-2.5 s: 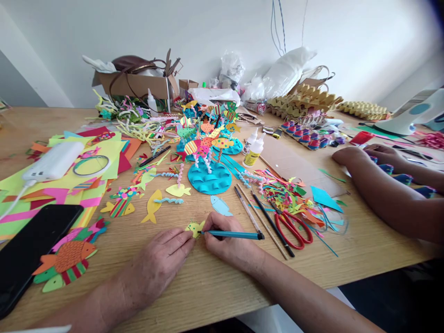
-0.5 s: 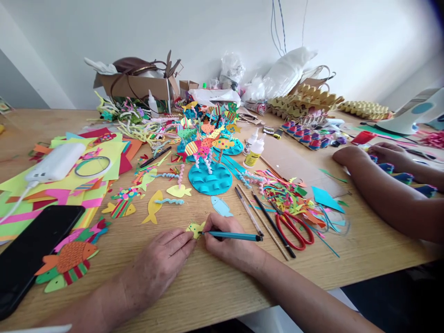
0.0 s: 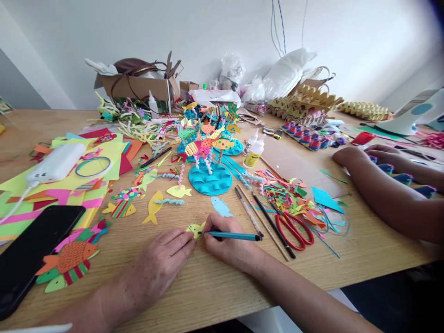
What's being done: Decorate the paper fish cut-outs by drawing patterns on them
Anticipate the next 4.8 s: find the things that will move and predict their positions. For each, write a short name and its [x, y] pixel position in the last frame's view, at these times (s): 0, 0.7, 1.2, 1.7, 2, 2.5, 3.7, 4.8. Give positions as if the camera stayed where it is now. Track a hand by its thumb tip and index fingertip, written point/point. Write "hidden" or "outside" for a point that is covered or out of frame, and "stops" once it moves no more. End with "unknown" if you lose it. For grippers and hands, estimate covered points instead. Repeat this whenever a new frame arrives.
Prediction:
teal felt-tip marker: [231, 235] [234, 234] [230, 233] [232, 229] [236, 232] [236, 234] [140, 250] [220, 252]
left hand: [184, 253]/[198, 242] [183, 253]/[197, 242] [184, 253]/[198, 242] [182, 254]/[198, 243] [184, 253]/[197, 244] [185, 254]/[198, 245] [143, 275]/[155, 273] [217, 288]/[221, 303]
right hand: [209, 236]/[207, 238] [210, 234]/[209, 237] [204, 232]/[202, 233] [208, 230]/[206, 231] [210, 221]/[209, 223] [213, 217]/[205, 218] [213, 235]/[198, 226] [222, 254]/[220, 257]

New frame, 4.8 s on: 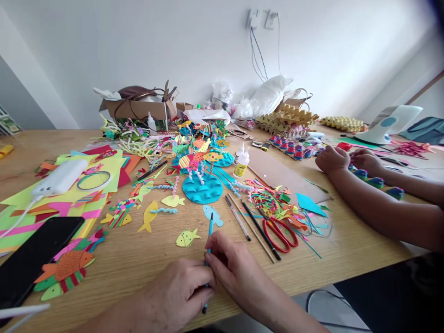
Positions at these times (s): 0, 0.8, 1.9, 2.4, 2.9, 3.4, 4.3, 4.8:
teal felt-tip marker: [209, 254] [243, 217] stops
left hand: [206, 289]/[209, 303] [179, 253]/[195, 257] [166, 242]/[183, 243] [168, 243]/[183, 245] [166, 244]/[183, 245] [165, 242]/[181, 244] stops
right hand: [210, 256]/[209, 258] [248, 227]/[246, 225] [258, 221]/[258, 228] [256, 226]/[255, 232] [247, 226]/[246, 230] [246, 218]/[247, 224] [251, 229]/[250, 235] [243, 225]/[244, 231]

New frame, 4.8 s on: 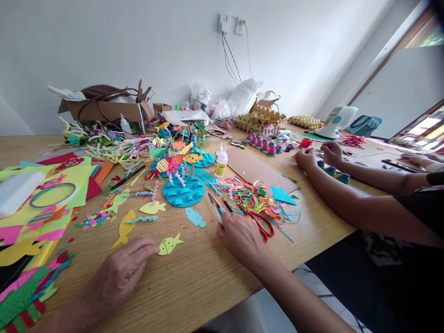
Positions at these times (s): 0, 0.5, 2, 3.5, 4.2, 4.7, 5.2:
clear pen with black cap: [216, 212] [157, 273] [187, 245] [181, 249] stops
left hand: [143, 254]/[161, 252] [161, 275]/[169, 265] [156, 267]/[170, 256] stops
right hand: [225, 222]/[226, 228] [187, 308]/[195, 314] [184, 249]/[180, 250] [182, 255]/[177, 258] stops

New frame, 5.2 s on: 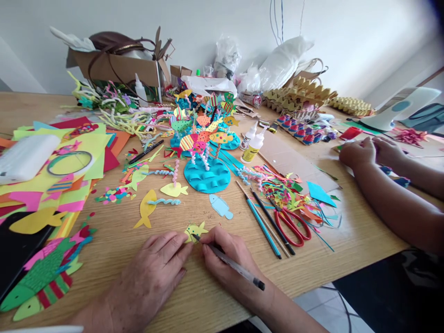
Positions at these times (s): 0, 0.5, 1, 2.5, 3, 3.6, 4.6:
clear pen with black cap: [230, 263] [230, 261] [230, 262] [229, 262] [229, 262] [229, 262] [236, 274]

